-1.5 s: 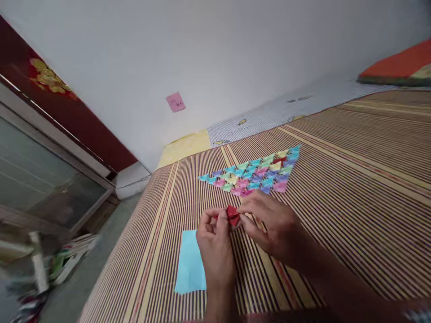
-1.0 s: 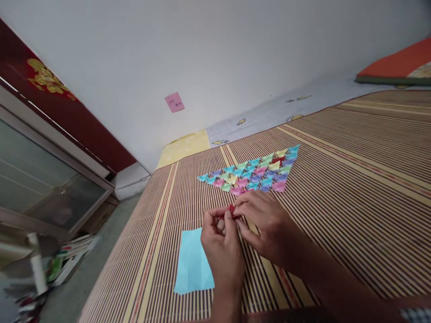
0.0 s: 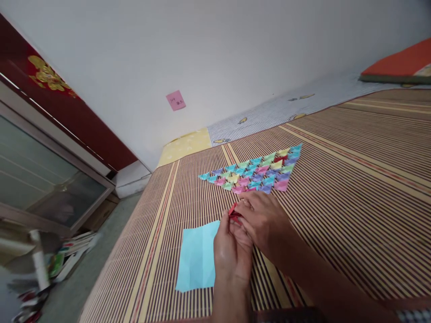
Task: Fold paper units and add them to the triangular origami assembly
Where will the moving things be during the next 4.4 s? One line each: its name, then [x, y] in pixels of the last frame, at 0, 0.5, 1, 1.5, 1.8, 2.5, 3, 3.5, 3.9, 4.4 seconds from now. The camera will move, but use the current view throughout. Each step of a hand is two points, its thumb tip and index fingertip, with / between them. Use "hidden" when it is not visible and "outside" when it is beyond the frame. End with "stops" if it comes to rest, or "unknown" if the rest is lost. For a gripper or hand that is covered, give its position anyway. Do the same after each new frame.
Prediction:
red folded paper unit: [234, 212] [236, 217] [238, 223] [239, 219] [223, 219] [274, 193] stops
left hand: [231, 211]/[237, 205] [232, 212]/[235, 208] [235, 213]/[239, 201] [229, 211]/[236, 201] [218, 213]/[223, 202] [210, 212]/[213, 204] [216, 215]/[218, 203] [219, 215]/[221, 205] stops
right hand: [242, 213]/[237, 213] [240, 214]/[237, 218] [240, 219]/[237, 219] [246, 208]/[241, 212] [236, 219]/[229, 221] [286, 190]/[279, 196] [281, 189]/[275, 195] [282, 187]/[277, 188] [285, 199]/[283, 204] [283, 199]/[281, 202]

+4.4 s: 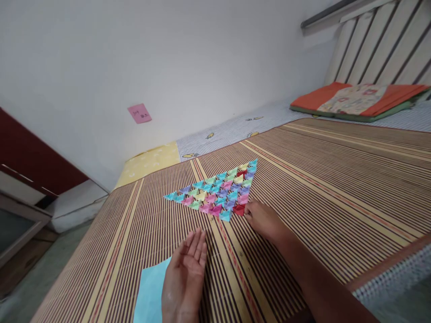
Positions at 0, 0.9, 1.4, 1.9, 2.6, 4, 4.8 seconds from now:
light blue paper sheet: [152, 290] [152, 290] [152, 290] [152, 290] [173, 273] [174, 272] [175, 283]
left hand: [188, 243]/[190, 233] outside unknown
right hand: [248, 213]/[246, 216] [242, 295]/[250, 306] outside outside outside outside [196, 272]/[184, 266]

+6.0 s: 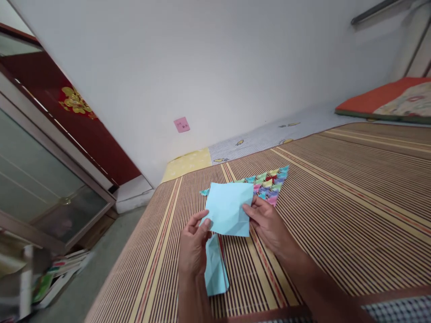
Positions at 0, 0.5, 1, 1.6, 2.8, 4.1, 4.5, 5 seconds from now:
left hand: [209, 218]/[205, 211] [219, 218]/[214, 219] [203, 213]/[199, 214] [214, 213]/[213, 210] [229, 218]/[228, 219] [238, 218]/[232, 214] [239, 220]/[231, 213] [229, 215]/[226, 218]
right hand: [242, 205]/[240, 203] [254, 201]/[258, 208] [251, 206]/[255, 213] [237, 222]/[243, 228] [237, 224]/[241, 224] [242, 208]/[248, 216] [243, 208]/[249, 206] [244, 214]/[245, 204]

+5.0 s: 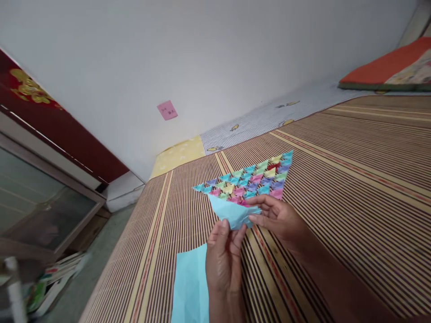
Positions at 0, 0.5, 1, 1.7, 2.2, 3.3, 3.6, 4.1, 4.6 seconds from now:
light blue paper sheet: [233, 214] [249, 226] [238, 216] [242, 223] [238, 220] [229, 230] [229, 229] [234, 227] [225, 222]
left hand: [229, 220]/[224, 222] [241, 226]/[239, 229] [241, 221]/[230, 212] [252, 228]/[246, 221] [236, 221]/[234, 220] [224, 221]/[229, 226] [224, 220]/[234, 221] [241, 227]/[240, 220] [229, 220]/[225, 221]
right hand: [248, 217]/[247, 203] [257, 221]/[261, 224] [243, 217]/[246, 217] [250, 216]/[251, 212] [249, 225]/[244, 228] [248, 227]/[235, 227] [243, 231]/[235, 232] [250, 225]/[240, 231] [236, 224]/[241, 236]

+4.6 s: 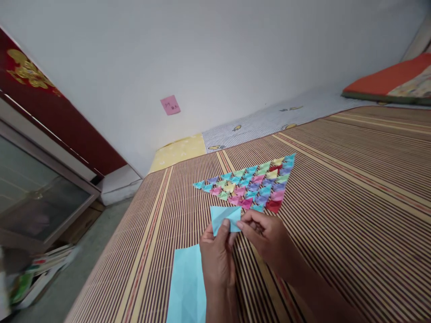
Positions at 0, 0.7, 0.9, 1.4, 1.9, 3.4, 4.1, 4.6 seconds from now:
light blue paper sheet: [226, 219] [232, 225] [240, 226] [244, 231] [247, 225] [242, 222] [237, 220] [246, 221]
left hand: [232, 217]/[227, 218] [243, 224]/[244, 227] [249, 227]/[255, 224] [256, 234]/[258, 226] [254, 230]/[248, 224] [239, 217]/[245, 221] [241, 220]/[239, 224] [245, 223]/[237, 221]
right hand: [238, 222]/[242, 234] [244, 219]/[243, 218] [244, 222]/[242, 209] [247, 226]/[244, 230] [248, 215]/[251, 220] [242, 218]/[243, 215] [244, 216]/[245, 224] [246, 216]/[254, 225]

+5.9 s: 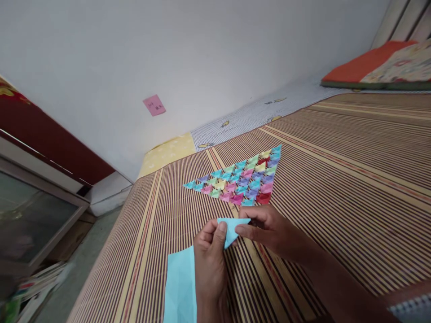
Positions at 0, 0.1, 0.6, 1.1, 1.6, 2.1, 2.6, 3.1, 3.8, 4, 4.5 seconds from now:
light blue paper sheet: [232, 229] [231, 228] [234, 230] [230, 225] [230, 226] [232, 224] [237, 227] [228, 222] [216, 218] [215, 217] [223, 225]
left hand: [225, 221]/[228, 229] [225, 220]/[228, 228] [231, 223]/[232, 232] [226, 220]/[230, 226] [228, 222]/[232, 224] [231, 222]/[236, 223] [237, 224]/[239, 228] [226, 220]/[221, 222] [213, 222]/[206, 225] [212, 224]/[205, 220] [224, 224]/[220, 219]
right hand: [235, 230]/[249, 240] [235, 228]/[247, 243] [242, 210]/[256, 232] [241, 217]/[236, 215] [240, 216]/[238, 224] [238, 218]/[242, 224] [243, 214]/[242, 207] [228, 223]/[247, 236] [233, 224]/[237, 235] [232, 221]/[233, 227] [243, 216]/[234, 221]

